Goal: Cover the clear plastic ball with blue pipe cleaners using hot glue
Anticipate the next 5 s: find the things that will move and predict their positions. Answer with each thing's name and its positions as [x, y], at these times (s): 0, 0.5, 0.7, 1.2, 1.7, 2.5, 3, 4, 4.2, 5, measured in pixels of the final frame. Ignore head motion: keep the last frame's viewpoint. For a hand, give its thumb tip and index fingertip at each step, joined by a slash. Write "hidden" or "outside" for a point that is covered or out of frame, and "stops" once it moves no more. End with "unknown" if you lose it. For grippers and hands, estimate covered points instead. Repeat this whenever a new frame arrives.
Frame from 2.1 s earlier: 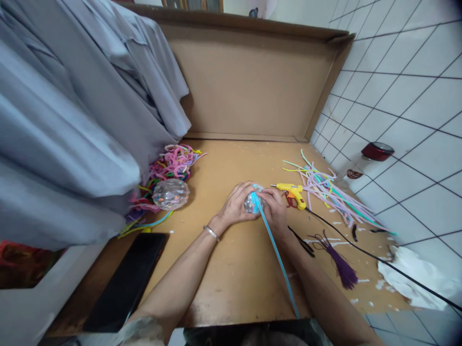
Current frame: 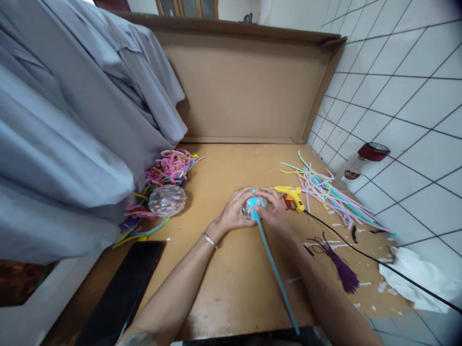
right hand: [255, 206]/[255, 196] [254, 206]/[254, 197] [254, 205]/[255, 192] [254, 204]/[259, 184] [253, 204]/[262, 181] [254, 204]/[249, 188] [254, 203]/[256, 186] [256, 201]/[249, 187] [254, 200]/[257, 179] [254, 201]/[264, 178]

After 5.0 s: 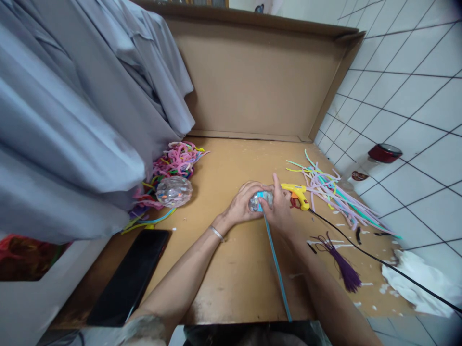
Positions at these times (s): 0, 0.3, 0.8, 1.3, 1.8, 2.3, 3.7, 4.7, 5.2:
clear plastic ball with blue strips: [261, 201] [260, 201] [259, 203] [258, 200] [259, 202] [258, 202] [256, 197] [256, 197] [253, 194]
long blue pipe cleaners: [276, 259] [276, 259] [280, 257] [278, 254] [279, 256] [280, 255] [282, 246] [315, 145] [263, 234]
left hand: [265, 211]/[266, 191] [266, 211]/[265, 192] [267, 215]/[266, 194] [267, 214]/[263, 188] [268, 216]/[267, 191] [267, 215]/[265, 191] [263, 209]/[252, 179] [262, 213]/[256, 183] [258, 205]/[245, 181]
right hand: [260, 196]/[272, 174] [259, 196]/[271, 174] [266, 190]/[272, 174] [264, 191]/[269, 175] [264, 191]/[269, 176] [266, 191]/[271, 174] [277, 192]/[279, 183] [258, 182]/[259, 191] [275, 183]/[275, 176]

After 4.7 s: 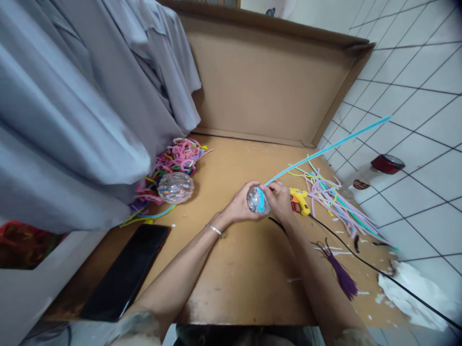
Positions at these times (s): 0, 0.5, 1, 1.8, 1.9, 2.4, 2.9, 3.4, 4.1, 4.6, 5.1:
long blue pipe cleaners: [320, 152] [263, 237] [285, 217] [282, 235] [281, 231] [287, 236] [291, 222] [312, 228] [309, 229] [309, 238] [306, 243]
yellow hot glue gun: [300, 198] [300, 198] [300, 192] [301, 185] [300, 185] [293, 185] [290, 185] [287, 185] stops
left hand: [262, 216]/[259, 186] [259, 208]/[247, 183] [259, 208]/[247, 188] [259, 209]/[248, 189] [259, 209]/[248, 189] [261, 213]/[252, 191] [262, 214]/[253, 192] stops
right hand: [261, 185]/[261, 194] [278, 187]/[278, 180] unknown

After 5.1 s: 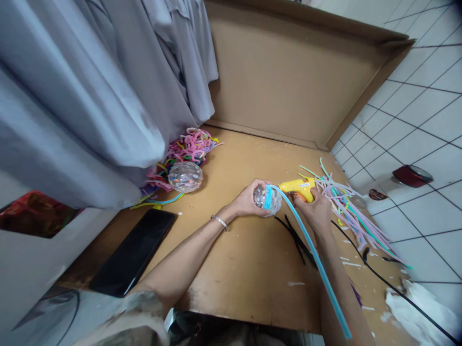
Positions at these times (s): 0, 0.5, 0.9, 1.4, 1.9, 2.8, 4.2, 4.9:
long blue pipe cleaners: [313, 249] [311, 242] [321, 241] [318, 244] [316, 245] [320, 242] [320, 240] [316, 238]

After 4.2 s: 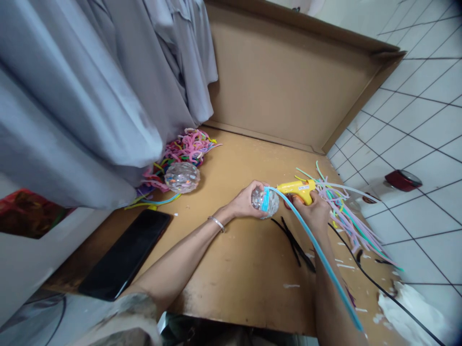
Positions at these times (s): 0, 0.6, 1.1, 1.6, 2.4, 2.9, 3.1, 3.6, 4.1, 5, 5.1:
long blue pipe cleaners: [315, 242] [311, 240] [309, 243] [306, 245] [313, 253] [328, 251] [327, 251] [327, 254] [316, 258] stops
yellow hot glue gun: [298, 188] [300, 193] [301, 196] [304, 191] [310, 205] stops

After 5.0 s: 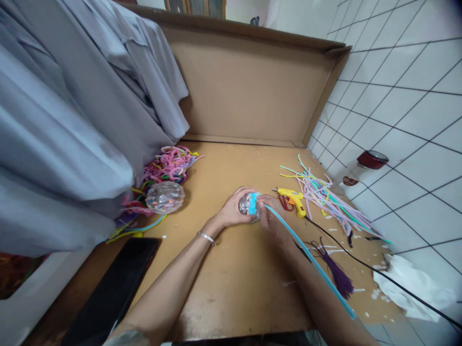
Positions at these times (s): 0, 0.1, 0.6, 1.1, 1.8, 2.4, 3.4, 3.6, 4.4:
long blue pipe cleaners: [306, 250] [305, 250] [303, 250] [304, 251] [313, 254] [315, 265] [303, 264] [302, 263] [300, 262]
left hand: [252, 217]/[257, 193] [252, 217]/[257, 194] [252, 217]/[256, 195] [253, 218]/[252, 186] [255, 222]/[251, 182] [257, 228]/[256, 195] [255, 218]/[258, 192] stops

